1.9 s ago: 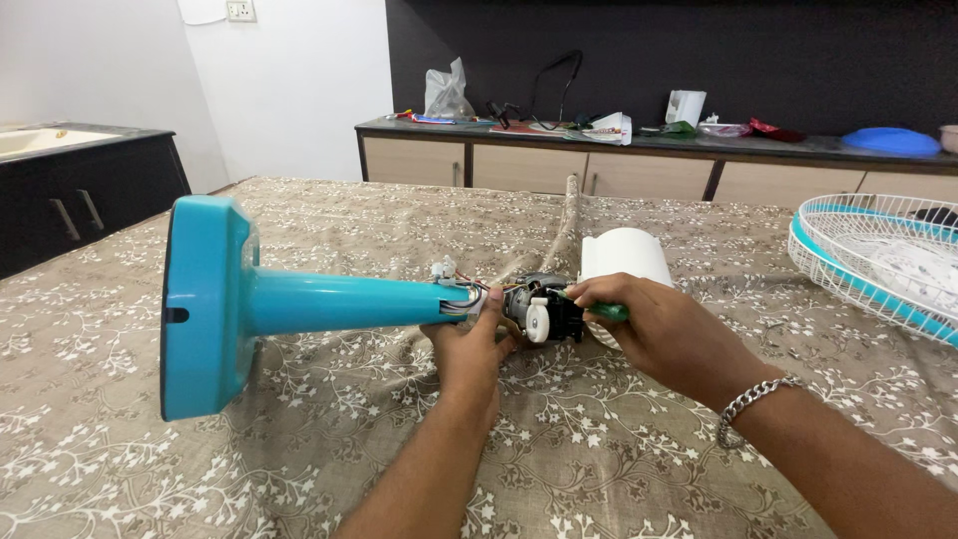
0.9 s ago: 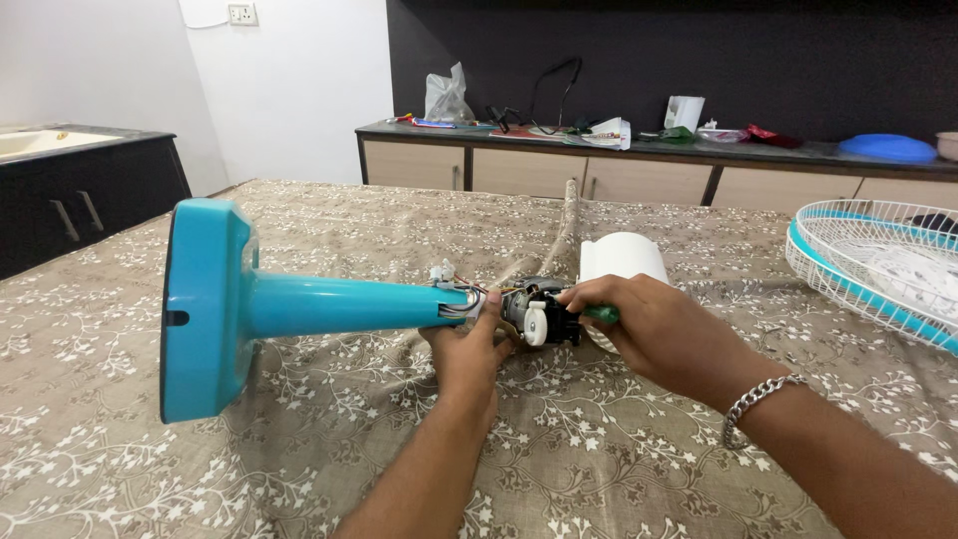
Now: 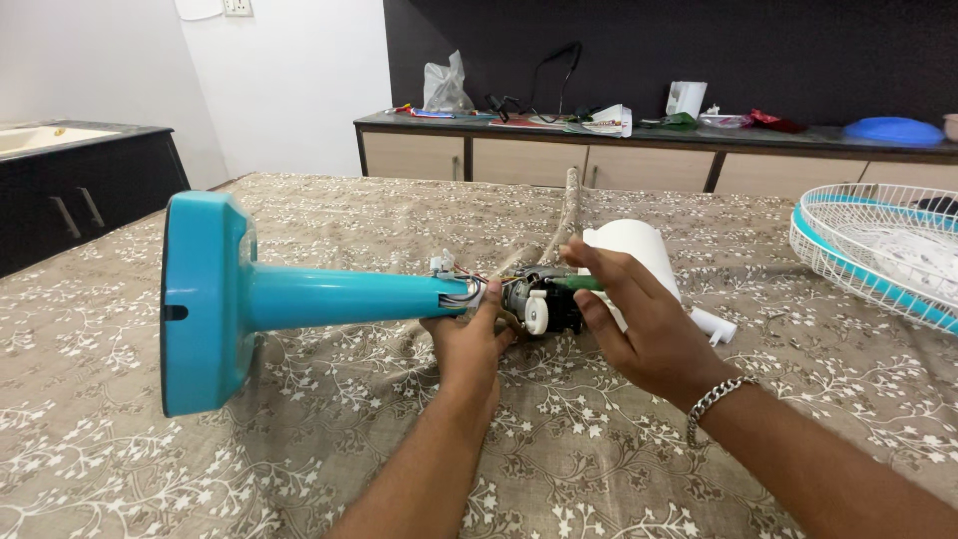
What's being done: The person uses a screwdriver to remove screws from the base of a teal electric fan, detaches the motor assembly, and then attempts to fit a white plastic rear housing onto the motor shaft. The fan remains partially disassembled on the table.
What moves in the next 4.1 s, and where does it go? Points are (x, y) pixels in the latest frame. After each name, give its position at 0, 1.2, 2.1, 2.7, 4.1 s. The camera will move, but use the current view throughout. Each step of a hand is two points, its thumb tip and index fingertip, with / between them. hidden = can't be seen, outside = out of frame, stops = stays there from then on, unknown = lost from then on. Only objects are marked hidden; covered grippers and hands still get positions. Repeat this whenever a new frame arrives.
right hand: (581, 304)/(569, 249) (578, 317)/(564, 267) (582, 311)/(566, 265) (578, 318)/(562, 274) (573, 317)/(569, 283)

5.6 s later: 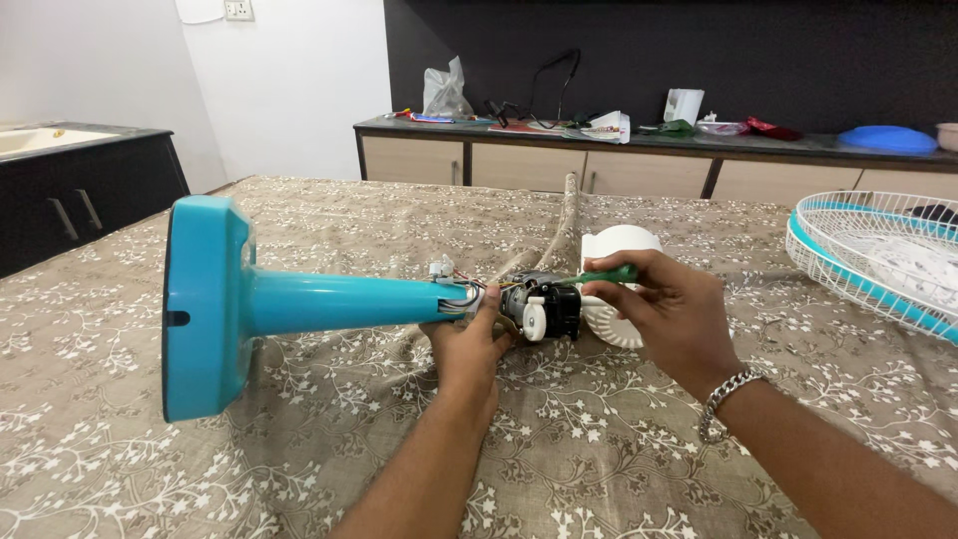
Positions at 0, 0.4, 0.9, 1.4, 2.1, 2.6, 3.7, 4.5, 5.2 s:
green-handled screwdriver: (593, 277) (580, 298) (580, 298) (583, 299) (584, 297) (573, 294) (569, 291) (569, 284) (570, 281)
left hand: (495, 292)/(448, 292) (495, 291)/(443, 292) (493, 292)/(448, 292) (493, 291)/(448, 291) (493, 292)/(449, 291) (492, 292)/(450, 292) (493, 291)/(453, 292) (491, 291)/(452, 294) (490, 294)/(469, 298)
right hand: (594, 294)/(593, 269) (580, 319)/(578, 296) (580, 320)/(578, 297) (586, 318)/(590, 296) (587, 315)/(588, 293) (583, 320)/(568, 272) (579, 320)/(568, 269) (572, 299)/(557, 252) (574, 289)/(564, 250)

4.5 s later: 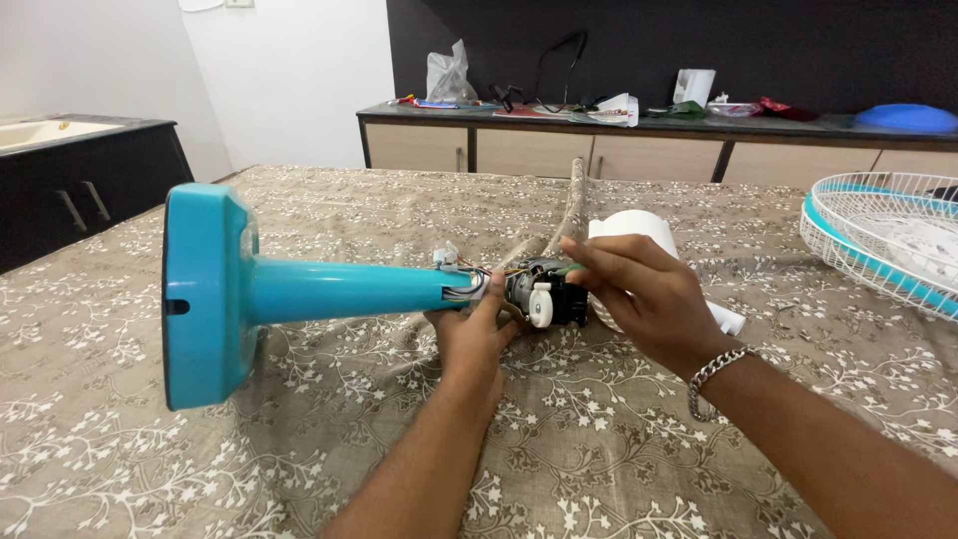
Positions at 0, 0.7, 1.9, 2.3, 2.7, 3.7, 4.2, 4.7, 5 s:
green-handled screwdriver: (575, 269) (576, 267) (565, 281) (567, 273) (579, 279) (580, 301) (577, 280) stops
left hand: (496, 279)/(457, 282) (495, 281)/(473, 286) (495, 278)/(475, 280) (495, 277)/(473, 278) (494, 278)/(474, 278) (496, 279)/(476, 277) (497, 278)/(470, 275) (496, 280)/(475, 280) (492, 279)/(471, 283)
right hand: (578, 285)/(562, 237) (580, 275)/(569, 234) (574, 303)/(571, 275) (583, 288)/(586, 271) (590, 298)/(590, 247) (587, 324)/(565, 285) (599, 302)/(597, 279) (591, 300)/(594, 282) (586, 303)/(583, 279)

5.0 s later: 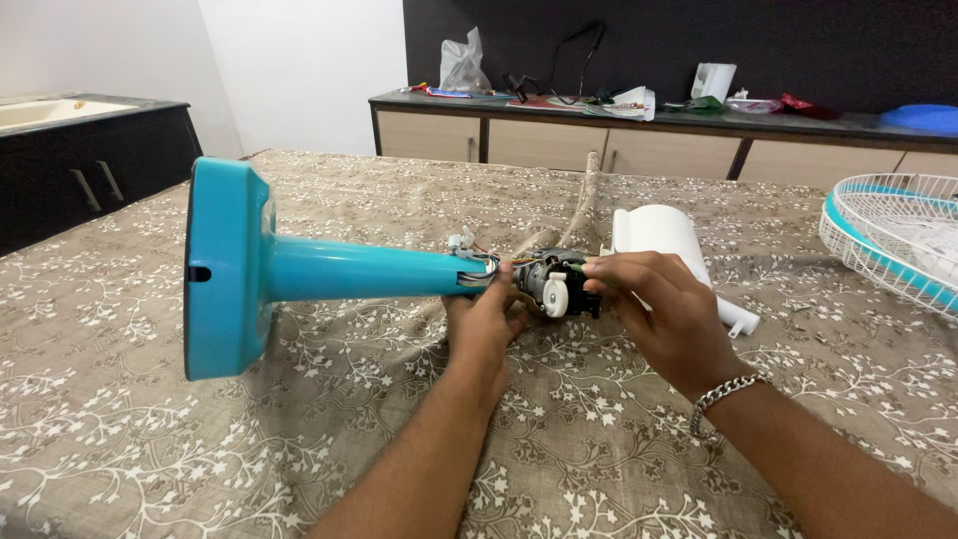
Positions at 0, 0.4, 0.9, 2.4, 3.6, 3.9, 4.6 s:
green-handled screwdriver: (596, 275) (601, 271) (597, 273) (599, 272) (844, 303) (900, 380) hidden
left hand: (506, 267)/(483, 271) (502, 262)/(491, 267) (499, 261)/(489, 266) (500, 263)/(494, 268) (494, 264)/(480, 262) (492, 263)/(483, 265) (443, 248)/(477, 266)
right hand: (602, 294)/(601, 270) (606, 285)/(615, 266) (594, 291)/(615, 265) (604, 288)/(602, 266) (799, 278)/(816, 263) (856, 353)/(887, 335) (710, 248)/(752, 252)

